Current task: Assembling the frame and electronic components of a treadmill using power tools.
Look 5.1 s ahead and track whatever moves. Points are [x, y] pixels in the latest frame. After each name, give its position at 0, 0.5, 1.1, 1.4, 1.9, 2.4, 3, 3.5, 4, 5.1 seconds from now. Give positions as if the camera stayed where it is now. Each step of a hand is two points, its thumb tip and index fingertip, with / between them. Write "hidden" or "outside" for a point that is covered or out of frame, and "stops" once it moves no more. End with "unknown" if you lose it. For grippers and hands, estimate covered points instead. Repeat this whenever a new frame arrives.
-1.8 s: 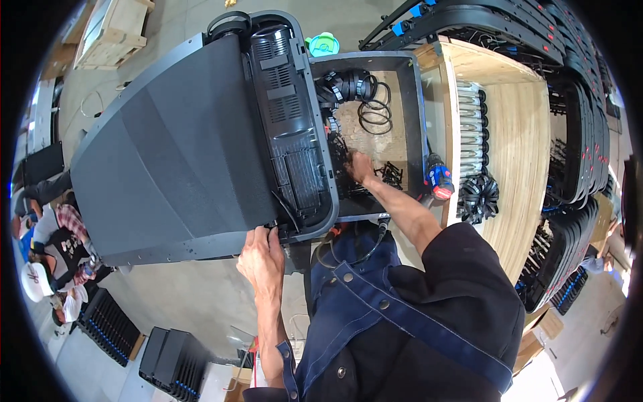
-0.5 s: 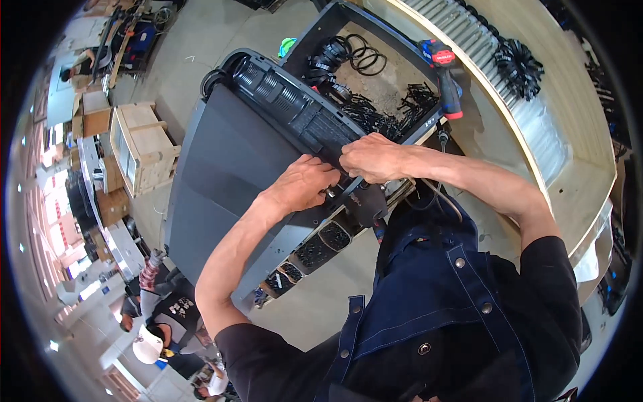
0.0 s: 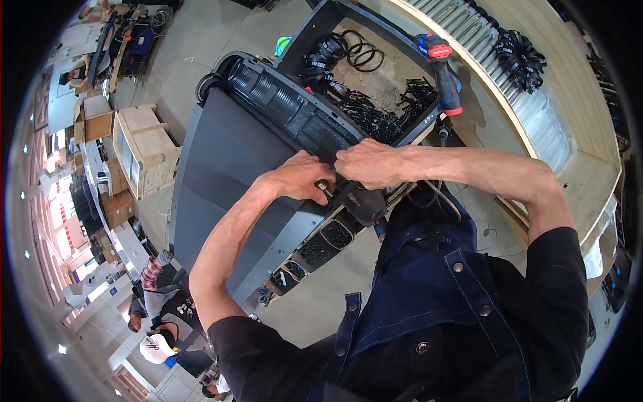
blue cordless drill with long bit: [439, 62] [439, 62] [439, 55] [469, 88] [427, 137] [418, 131] [422, 149] [375, 106] [441, 59] [435, 59]
long black bolt: hidden hidden [306, 169] hidden hidden hidden hidden hidden [344, 231] [363, 206]
left hand: [323, 201]/[330, 190] [333, 184]/[335, 170] [307, 167]/[301, 150] [401, 169]/[407, 164] [393, 152]/[400, 146] [395, 165]/[403, 160] [297, 241]/[312, 239] [298, 237]/[313, 237] [350, 245]/[342, 236] [355, 213]/[353, 204]
right hand: [361, 175]/[354, 168] [365, 175]/[353, 163] [434, 70]/[438, 66] [460, 118]/[451, 102] [438, 159]/[426, 149] [427, 144]/[404, 135] [434, 165]/[408, 145] [403, 121]/[380, 122] [440, 89]/[427, 79] [370, 205]/[370, 200]

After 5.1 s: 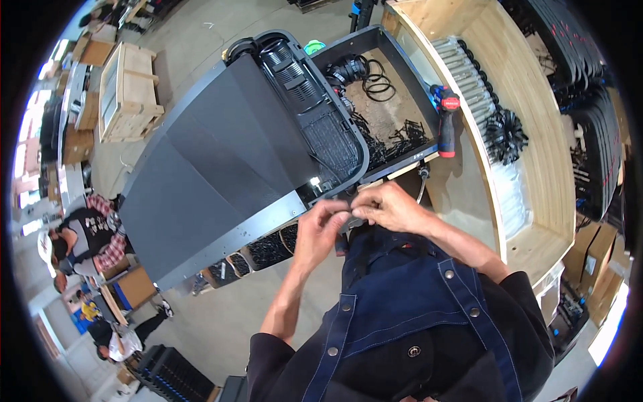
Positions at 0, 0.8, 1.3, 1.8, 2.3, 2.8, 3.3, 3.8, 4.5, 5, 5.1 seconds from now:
blue cordless drill with long bit: [446, 113] [446, 113] [446, 113] [463, 127] [431, 179] [428, 156] [419, 145] [418, 147] [450, 110] [440, 111] [440, 111]
long black bolt: [351, 209] [320, 186] hidden hidden hidden hidden hidden hidden hidden hidden hidden
left hand: [341, 214]/[341, 205] [305, 193]/[316, 187] [311, 197]/[311, 192] [313, 195]/[312, 192] [313, 195]/[312, 193] [312, 196]/[312, 191] [326, 170]/[326, 156] [238, 206]/[224, 200] [247, 216]/[232, 205] [198, 265]/[178, 250] [204, 265]/[182, 249]
right hand: [359, 209]/[358, 205] [342, 189]/[340, 183] [378, 165]/[380, 154] [446, 139]/[457, 126] [422, 206]/[418, 188] [425, 186]/[419, 173] [422, 176]/[414, 168] [420, 175]/[408, 153] [442, 129]/[450, 119] [276, 239]/[278, 227] [257, 229]/[257, 223]

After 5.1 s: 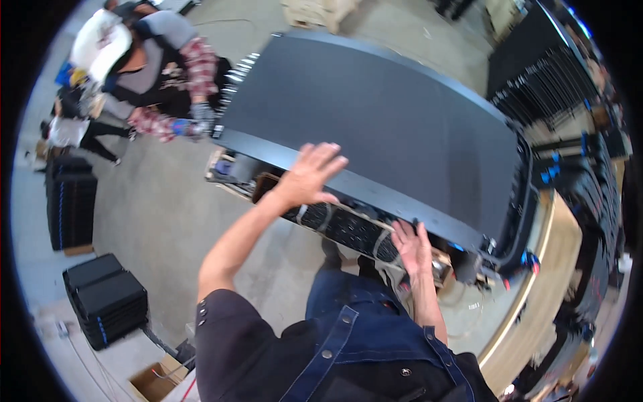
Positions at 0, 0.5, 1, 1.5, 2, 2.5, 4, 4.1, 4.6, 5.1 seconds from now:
black treadmill deck: [377, 136] [376, 114] [374, 121] [387, 151] [419, 86] [405, 174] [408, 153] [419, 155] stops
blue cordless drill with short bit: hidden hidden hidden [414, 272] [414, 272] [414, 272] [414, 272] [416, 265] [409, 268] [417, 285]
left hand: [331, 193]/[343, 159] [325, 174]/[341, 161] [322, 174]/[339, 159] [296, 165]/[329, 136] outside [398, 36]/[389, 41] [304, 147]/[304, 140] [316, 170]/[317, 163] [376, 256]/[377, 251] [379, 247]/[375, 249]
right hand: [420, 224]/[410, 217] [416, 207]/[405, 204] [413, 207]/[407, 204] [513, 294]/[488, 252] [443, 165]/[439, 151] [424, 221]/[415, 209] [430, 244]/[428, 238] [416, 257]/[423, 252] [410, 281]/[425, 270] [420, 300]/[421, 289]

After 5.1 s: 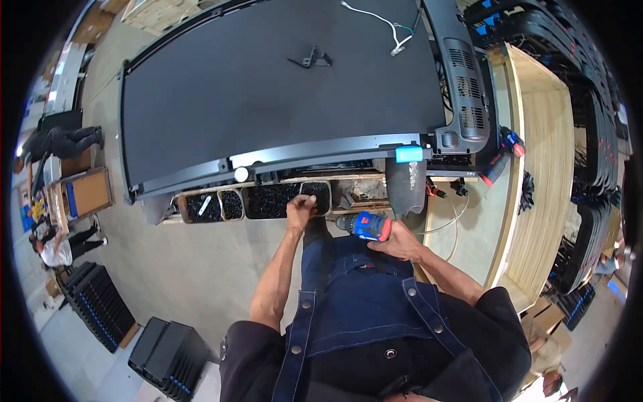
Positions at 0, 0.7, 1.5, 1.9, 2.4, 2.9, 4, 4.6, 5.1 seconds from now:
blue cordless drill with short bit: [369, 226] [384, 213] [372, 187] [377, 177] [403, 179] [440, 189] [425, 149] [416, 150] [416, 139]
small black plastic bracket: [303, 60] [303, 60] [303, 60] [303, 60] [311, 60] [345, 143] hidden hidden hidden
left hand: [316, 197]/[314, 200] [301, 189]/[311, 193] [299, 136]/[308, 147] [285, 112]/[290, 121] [296, 58]/[286, 62] [336, 134]/[327, 132] [371, 131]/[373, 124] [373, 129]/[374, 125] [376, 130]/[377, 128]
right hand: [373, 248]/[373, 232] [372, 242]/[376, 216] [359, 214]/[367, 191] [360, 201]/[368, 180] [387, 200]/[394, 186] [419, 210]/[425, 191] [442, 177]/[445, 170] [439, 171]/[438, 155] [446, 158]/[437, 146]

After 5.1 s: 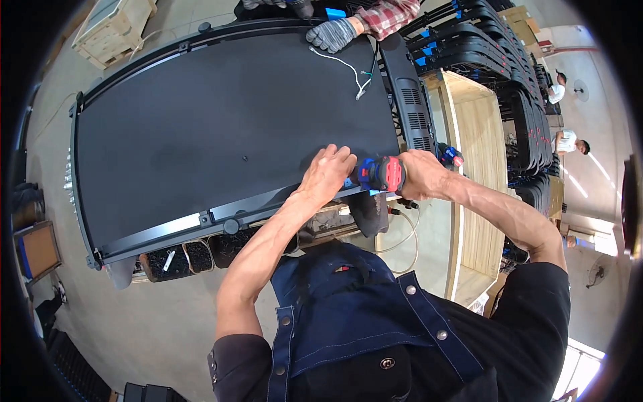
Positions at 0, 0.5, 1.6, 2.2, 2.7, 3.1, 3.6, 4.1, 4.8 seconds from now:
black treadmill deck: [246, 131] [246, 131] [246, 131] [246, 131] [246, 131] [246, 131] [246, 131] [246, 131] [234, 118]
blue cordless drill with short bit: [381, 174] [386, 191] [434, 233] [431, 223] [394, 188] [386, 190] [394, 191] [334, 246] [338, 232]
left hand: [343, 170]/[345, 168] [251, 155]/[240, 154] [337, 206]/[341, 205] [348, 191]/[357, 198] [355, 190]/[368, 196] [402, 187]/[390, 172] [403, 193]/[393, 171] [197, 234]/[184, 226] [198, 228]/[196, 229]
right hand: [410, 186]/[401, 178] [407, 191]/[387, 172] [396, 248]/[396, 228] [402, 238]/[404, 220] [402, 209]/[403, 193] [404, 201]/[402, 187] [407, 194]/[397, 180] [337, 254]/[341, 234] [254, 179]/[246, 172]

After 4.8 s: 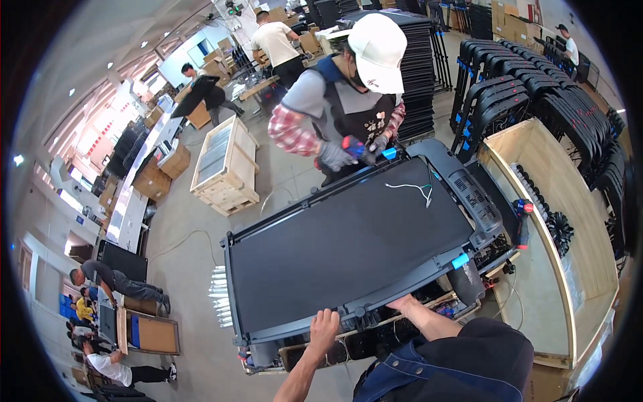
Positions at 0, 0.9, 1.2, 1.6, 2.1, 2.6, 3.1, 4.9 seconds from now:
black treadmill deck: [352, 246] [215, 342] [200, 387] [201, 365] [186, 356] [175, 360] [153, 342] hidden
left hand: [334, 322]/[333, 321] outside outside outside [157, 390]/[158, 386] [148, 378]/[151, 376] [140, 366]/[142, 364] [163, 395]/[163, 395]
right hand: [374, 285]/[368, 281] [313, 293]/[293, 301] [247, 359]/[239, 363] [228, 365]/[224, 361] [166, 329]/[170, 329] [152, 313]/[154, 322] [137, 305]/[141, 310] outside

